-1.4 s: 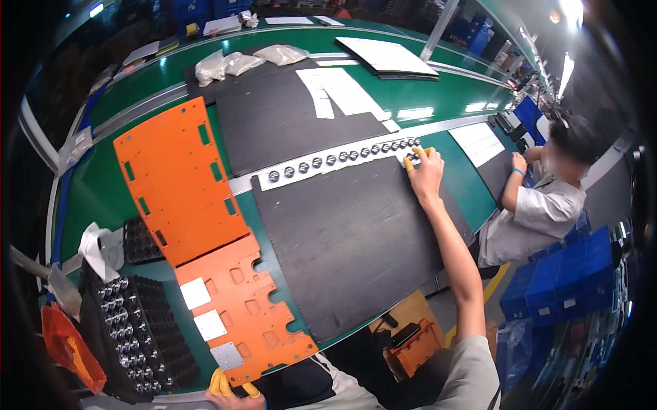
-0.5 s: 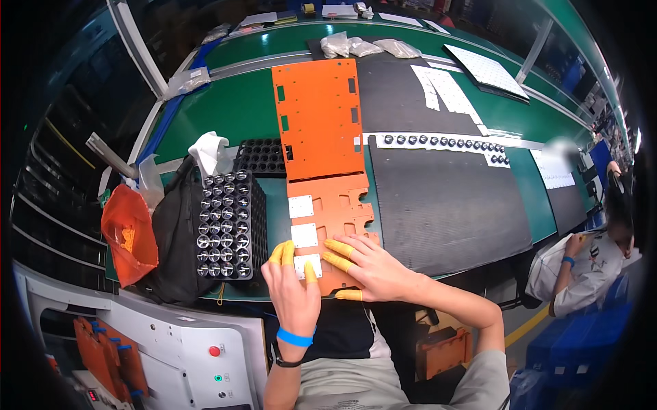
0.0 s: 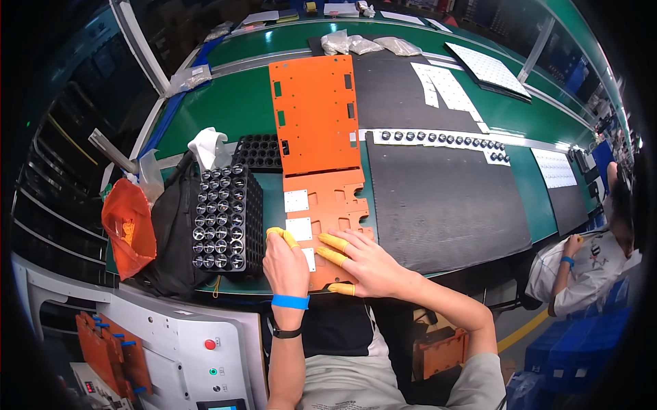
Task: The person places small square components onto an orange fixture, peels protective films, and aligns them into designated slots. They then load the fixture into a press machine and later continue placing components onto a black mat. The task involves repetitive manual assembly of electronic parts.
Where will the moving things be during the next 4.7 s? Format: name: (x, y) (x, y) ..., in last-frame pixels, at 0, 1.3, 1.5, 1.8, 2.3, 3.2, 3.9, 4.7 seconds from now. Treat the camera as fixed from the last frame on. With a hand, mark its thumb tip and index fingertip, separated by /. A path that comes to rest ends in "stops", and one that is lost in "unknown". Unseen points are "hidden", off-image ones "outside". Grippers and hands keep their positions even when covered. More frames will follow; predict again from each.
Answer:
white square plate with round black lens: (299, 229) (386, 233) (446, 183) (486, 166) (486, 163) (490, 153) stops
white square plate with round black lens: (307, 260) (380, 279) (381, 281) (383, 286) (383, 287) (361, 261) (473, 160) (479, 160)
left hand: (288, 236)/(283, 238) (372, 234)/(376, 227) (380, 241)/(384, 232) (385, 248)/(388, 243) (385, 251)/(387, 245) (347, 220)/(361, 214) (383, 247)/(378, 230) (383, 250)/(383, 232)
right hand: (334, 286)/(321, 248) (396, 234)/(395, 216) (449, 188)/(453, 177) (484, 165)/(490, 161) (483, 160)/(490, 157) (368, 272)/(372, 245) (471, 163)/(478, 156) (476, 161)/(482, 155)

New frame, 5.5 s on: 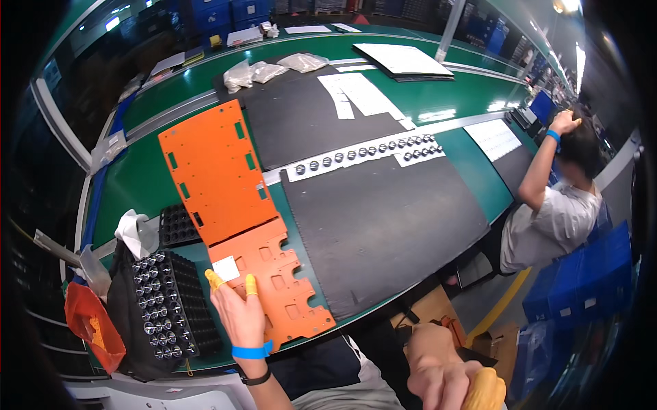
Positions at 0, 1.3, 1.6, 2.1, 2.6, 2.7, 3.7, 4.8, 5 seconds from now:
white square plate with round black lens: (226, 270) (231, 265) (301, 283) (380, 185) (401, 164) (401, 164) hidden (388, 154) (388, 154)
bunch of flat white square plates: (344, 108) (344, 108) (344, 108) (344, 108) (344, 108) (344, 108) (348, 109) (331, 113) (304, 122)
left hand: (249, 280)/(214, 270) (229, 282)/(231, 270) (295, 293)/(314, 274) (315, 291)/(307, 276) (323, 297)/(316, 280) (323, 297)/(316, 280) (333, 312)/(325, 289) stops
right hand: outside (398, 336)/(396, 295) (307, 298)/(311, 265) (381, 189)/(386, 182) (400, 166)/(406, 157) (399, 165)/(405, 157) (345, 108)/(358, 98) (334, 123)/(333, 113) (312, 131)/(308, 122)

